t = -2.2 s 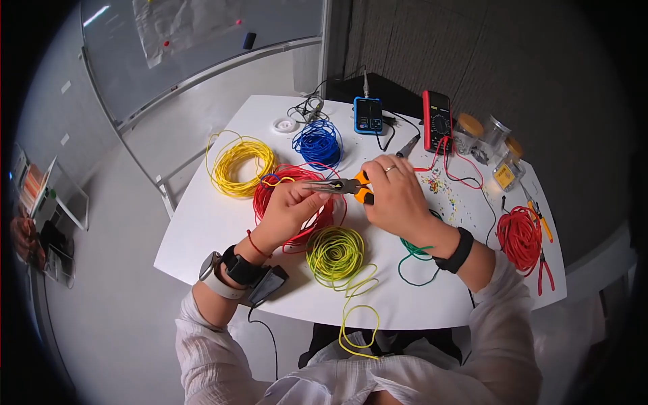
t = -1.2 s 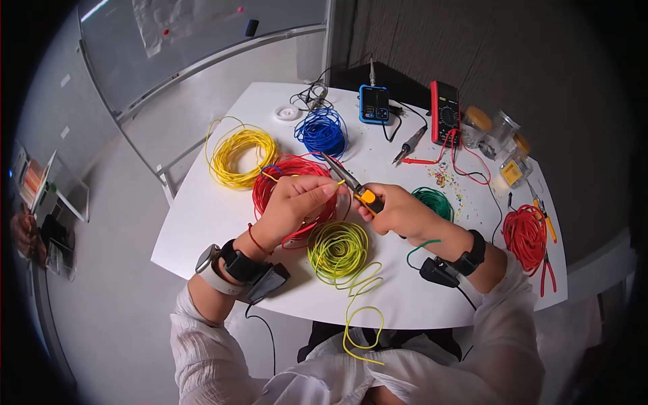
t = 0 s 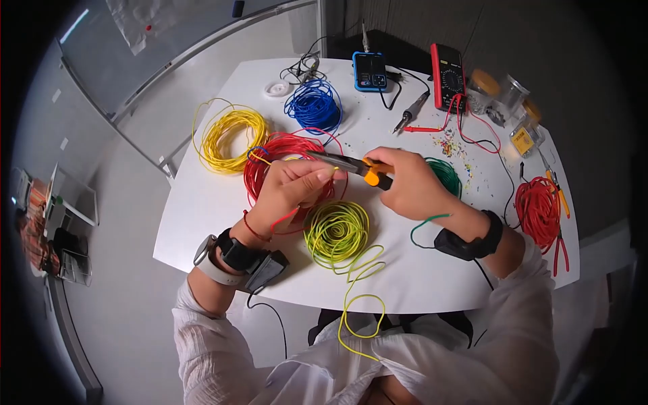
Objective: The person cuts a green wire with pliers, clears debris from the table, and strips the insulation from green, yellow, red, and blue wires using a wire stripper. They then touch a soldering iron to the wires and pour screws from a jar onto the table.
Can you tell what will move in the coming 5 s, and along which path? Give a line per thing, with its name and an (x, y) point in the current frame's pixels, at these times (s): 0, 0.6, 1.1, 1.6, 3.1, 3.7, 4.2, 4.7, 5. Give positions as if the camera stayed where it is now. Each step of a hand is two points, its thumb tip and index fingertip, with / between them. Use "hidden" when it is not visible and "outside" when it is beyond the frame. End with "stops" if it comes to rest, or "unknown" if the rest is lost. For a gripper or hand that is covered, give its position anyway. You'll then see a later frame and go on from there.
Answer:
orange and black long-nose pliers: (362, 169) (353, 175) (354, 173) (534, 139) (544, 171) stops
wire stripper with yellow and red handles: (559, 194) (559, 194) (559, 194) (559, 194) (563, 192) (562, 192) (585, 192) (516, 202) (387, 162)
coil of yellow wire: (232, 140) (232, 140) (228, 141) (253, 140) (278, 127) (284, 128) (275, 130) (243, 139) (228, 141)
left hand: (324, 172)/(340, 176) (324, 166)/(337, 169) (312, 164)/(326, 166) (304, 161)/(314, 164) (294, 146)/(291, 161) (299, 127)/(301, 141) (294, 140)/(298, 143) (325, 154)/(329, 153) (316, 148)/(323, 145)
right hand: (383, 189)/(366, 164) (365, 205)/(349, 200) (364, 204)/(351, 191) (527, 134)/(521, 139) (555, 203)/(562, 197) (554, 204)/(560, 198) (582, 198)/(588, 195) (499, 220)/(500, 190) (389, 188)/(387, 164)

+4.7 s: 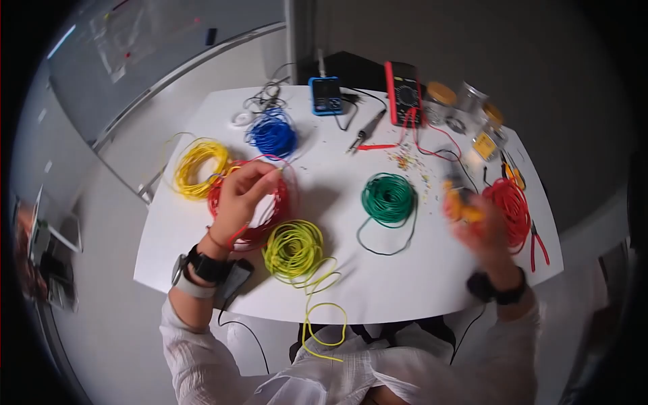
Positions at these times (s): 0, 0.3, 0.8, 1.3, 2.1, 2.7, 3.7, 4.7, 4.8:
wire stripper with yellow and red handles: (459, 204) (334, 181) (330, 189) (330, 190) (332, 191) (336, 176) (347, 157) (332, 187) (332, 187)
coil of yellow wire: (201, 168) (189, 170) (189, 170) (188, 171) (189, 173) (191, 171) (195, 165) stops
right hand: (449, 225)/(449, 195) (334, 204)/(333, 182) (336, 214)/(330, 206) (334, 217)/(330, 209) (333, 217)/(327, 203) (337, 205)/(339, 160) (361, 181)/(342, 165) (342, 212)/(320, 203) (341, 215)/(320, 205)

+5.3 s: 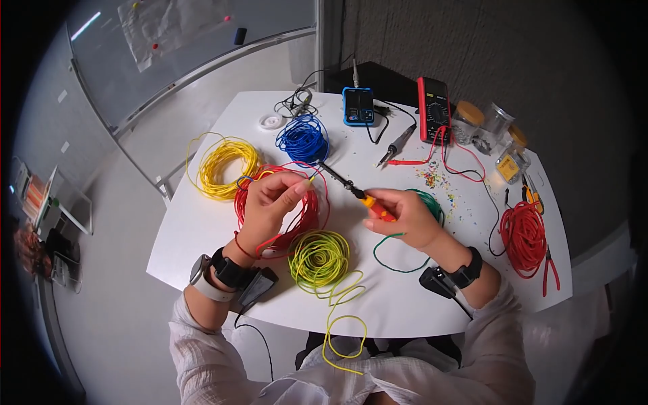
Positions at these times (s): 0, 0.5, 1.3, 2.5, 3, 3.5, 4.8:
wire stripper with yellow and red handles: (364, 198) (352, 203) (350, 205) (352, 208) (350, 208) (357, 204) (359, 198)
left hand: (301, 188)/(307, 188) (301, 192)/(309, 186) (300, 189)/(306, 191) (301, 187)/(307, 194) (302, 187)/(304, 192) (309, 194)/(313, 205) (303, 188)/(313, 200)
right hand: (366, 230)/(355, 204) (365, 231)/(369, 187) (360, 234)/(366, 192) (358, 236)/(359, 198) (359, 235)/(359, 197) (377, 222)/(376, 194) (382, 219)/(376, 198)

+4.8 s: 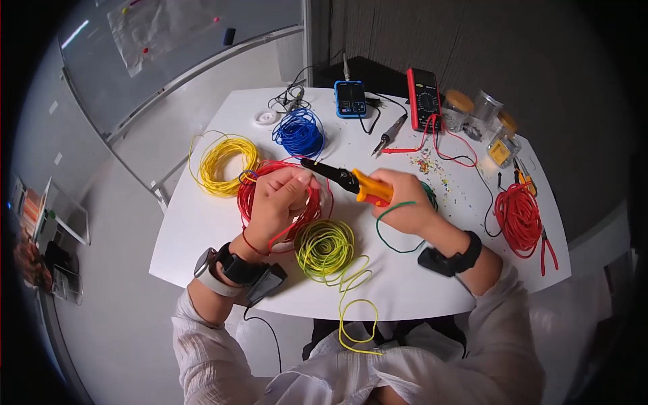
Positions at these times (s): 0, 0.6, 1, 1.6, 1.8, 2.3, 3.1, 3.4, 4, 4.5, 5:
wire stripper with yellow and red handles: (357, 184) (370, 184) (361, 204) (397, 169) (467, 158) (489, 241) (499, 261) (499, 261) (494, 256) (499, 201) (398, 147)
left hand: (304, 175)/(314, 187) (318, 186)/(330, 198) (312, 177)/(324, 188) (313, 180)/(328, 186) (311, 178)/(325, 183) (202, 133)/(207, 144) (253, 211)/(260, 198) (243, 200)/(242, 177) (311, 179)/(308, 171) (339, 178)/(322, 192) (313, 167)/(322, 174)
right hand: (380, 204)/(373, 184) (403, 193)/(393, 168) (377, 236)/(363, 229) (401, 213)/(387, 195) (459, 199)/(449, 170) (483, 276)/(472, 248) (486, 294)/(477, 261) (488, 294)/(477, 261) (483, 291)/(475, 260) (486, 238)/(479, 204) (405, 181)/(391, 163)

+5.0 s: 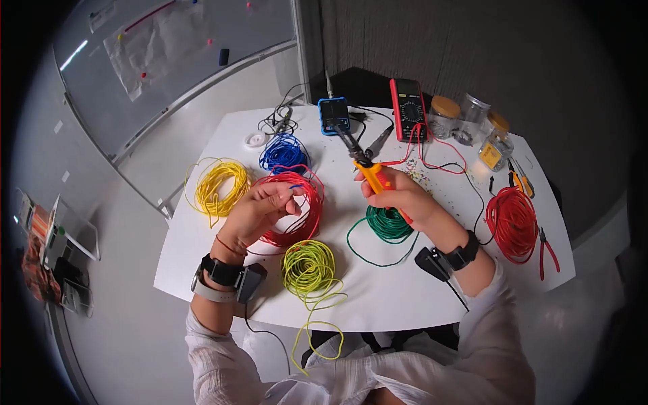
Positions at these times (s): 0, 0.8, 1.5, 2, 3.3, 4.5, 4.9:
wire stripper with yellow and red handles: (366, 165) (313, 172) (306, 186) (308, 192) (308, 183) (318, 173) (315, 178)
coil of thin red wire: (287, 208) (276, 214) (271, 217) (265, 214) (275, 224) (277, 216) (277, 216)
coil of blue wire: (283, 157) (281, 158) (276, 161) (276, 161) (276, 161) (286, 158) (279, 172)
left hand: (284, 191)/(294, 197) (274, 216)/(274, 213) (293, 210)/(306, 207) (275, 194)/(291, 206) (272, 202)/(271, 204) (272, 156)/(275, 156) (260, 117)/(266, 121)
right hand: (373, 199)/(360, 181) (321, 191)/(309, 193) (322, 220)/(312, 217) (317, 219)/(315, 200) (312, 212)/(304, 207) (325, 195)/(307, 196) (318, 201)/(303, 209)

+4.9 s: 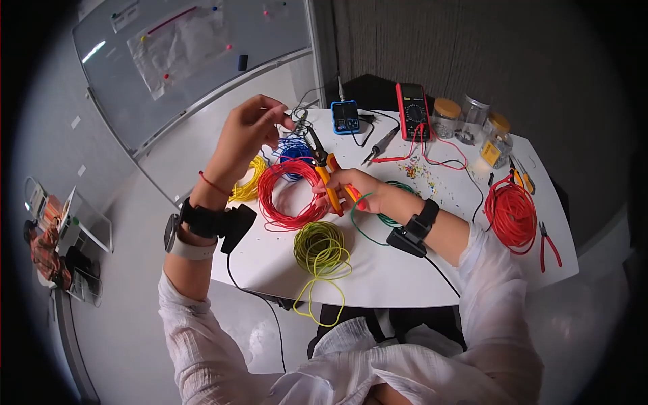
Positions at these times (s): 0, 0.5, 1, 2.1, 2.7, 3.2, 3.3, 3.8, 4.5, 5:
wire stripper with yellow and red handles: (325, 164) (328, 160) (357, 145) (369, 148) (345, 182) (342, 185) (341, 185) (342, 188) (332, 188) (334, 186)
left hand: (281, 107)/(285, 111) (312, 163)/(313, 166) (291, 169)/(298, 155) (273, 187)/(283, 200) (311, 187)/(322, 179) (296, 172)/(312, 177) (299, 176)/(315, 182) (303, 181)/(312, 180) (301, 178)/(305, 180) (302, 181)/(306, 177)
right hand: (327, 183)/(314, 191) (332, 185)/(314, 187) (360, 172)/(336, 167) (368, 165)/(353, 163) (346, 202)/(340, 188) (342, 206)/(337, 194) (343, 208)/(339, 196) (344, 208)/(338, 201) (334, 210)/(335, 189) (342, 206)/(343, 175)

